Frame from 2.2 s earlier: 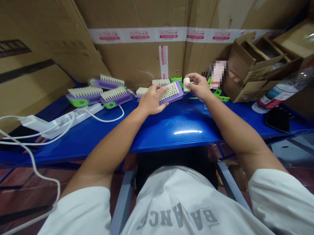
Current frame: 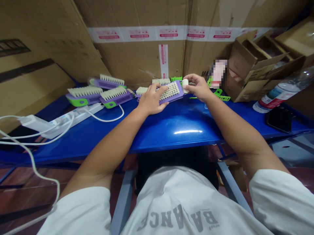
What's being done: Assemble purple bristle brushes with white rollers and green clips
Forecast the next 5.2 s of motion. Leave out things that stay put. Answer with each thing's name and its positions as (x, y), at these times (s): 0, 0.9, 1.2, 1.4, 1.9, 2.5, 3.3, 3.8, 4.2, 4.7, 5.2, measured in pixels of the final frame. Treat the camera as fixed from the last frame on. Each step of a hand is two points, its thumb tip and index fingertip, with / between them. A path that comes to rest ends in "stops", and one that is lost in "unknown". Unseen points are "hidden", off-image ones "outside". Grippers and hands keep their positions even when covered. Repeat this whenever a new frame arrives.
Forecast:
left hand: (165, 103)/(167, 89) (163, 102)/(165, 87) (164, 103)/(166, 88) (164, 103)/(166, 89) (164, 104)/(167, 88) (163, 103)/(166, 88) (164, 103)/(165, 83) stops
right hand: (182, 89)/(182, 81) (179, 100)/(178, 79) (180, 100)/(179, 80) (180, 101)/(179, 81) (179, 102)/(180, 82) (178, 100)/(176, 80) (176, 102)/(176, 82) (211, 62)/(212, 59) (214, 67)/(214, 68) (174, 79)/(175, 83) (177, 79)/(175, 83)

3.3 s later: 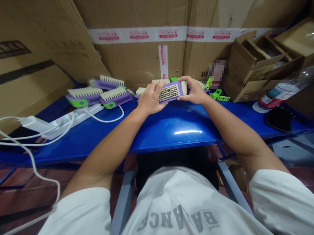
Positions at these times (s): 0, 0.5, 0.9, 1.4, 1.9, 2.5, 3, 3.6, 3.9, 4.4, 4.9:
purple brush with white bristles: (167, 93) (168, 94) (167, 93) (167, 95) (167, 94) (167, 94) (167, 95) (168, 99) (165, 99) stops
left hand: (164, 103)/(165, 83) (164, 104)/(167, 85) (163, 104)/(165, 85) (164, 104)/(166, 85) (163, 104)/(165, 84) (165, 105)/(165, 84) (164, 105)/(165, 84) (181, 111)/(187, 94) outside unknown
right hand: (176, 102)/(176, 82) (210, 62)/(211, 60) (214, 68)/(213, 68) (174, 80)/(175, 83) (176, 80)/(175, 83) (178, 78)/(175, 83) (177, 84)/(173, 83) (174, 88)/(171, 85) stops

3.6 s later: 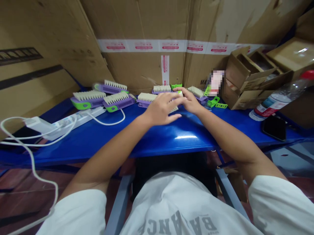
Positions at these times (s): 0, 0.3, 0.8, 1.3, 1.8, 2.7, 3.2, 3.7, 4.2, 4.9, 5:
purple brush with white bristles: (168, 104) (165, 105) (164, 104) (165, 105) (166, 104) (171, 108) stops
left hand: (180, 116)/(186, 101) outside unknown
right hand: (174, 95)/(171, 92) (174, 94)/(172, 92) (173, 95)/(171, 93) (174, 96)/(171, 92) (175, 96)/(172, 93) (177, 94)/(173, 89) (173, 98)/(176, 92) (177, 94)/(177, 93) (177, 93)/(178, 93) (180, 90)/(177, 94) (180, 89)/(177, 93)

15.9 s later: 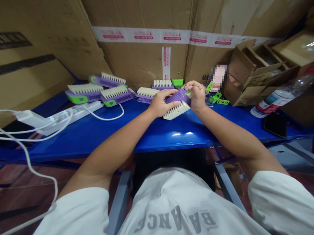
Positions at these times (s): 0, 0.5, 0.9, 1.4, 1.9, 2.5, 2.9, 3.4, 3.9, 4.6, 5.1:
purple brush with white bristles: (176, 104) (176, 104) (176, 104) (174, 103) (173, 103) (173, 102) (173, 103) (172, 103) (172, 101) (160, 87) (158, 86)
white roller: (189, 94) (189, 95) (189, 94) (188, 93) (186, 92) (186, 93) (186, 93) (186, 92) (184, 90) (161, 63) (156, 61)
left hand: (182, 104)/(180, 94) (182, 104)/(180, 94) (182, 104)/(180, 94) (179, 101)/(179, 93) (177, 98)/(176, 91) (176, 99)/(175, 91) (176, 99)/(176, 91) (176, 98)/(175, 91) (174, 96)/(174, 90) (150, 74)/(157, 73) (145, 74)/(154, 73)
right hand: (188, 81)/(185, 90) (186, 83)/(186, 89) (187, 83)/(187, 89) (186, 80)/(184, 88) (182, 76)/(175, 89) (181, 78)/(178, 89) (182, 78)/(177, 89) (182, 80)/(177, 90) (180, 82)/(178, 88) (181, 90)/(182, 86) (179, 105)/(175, 95)

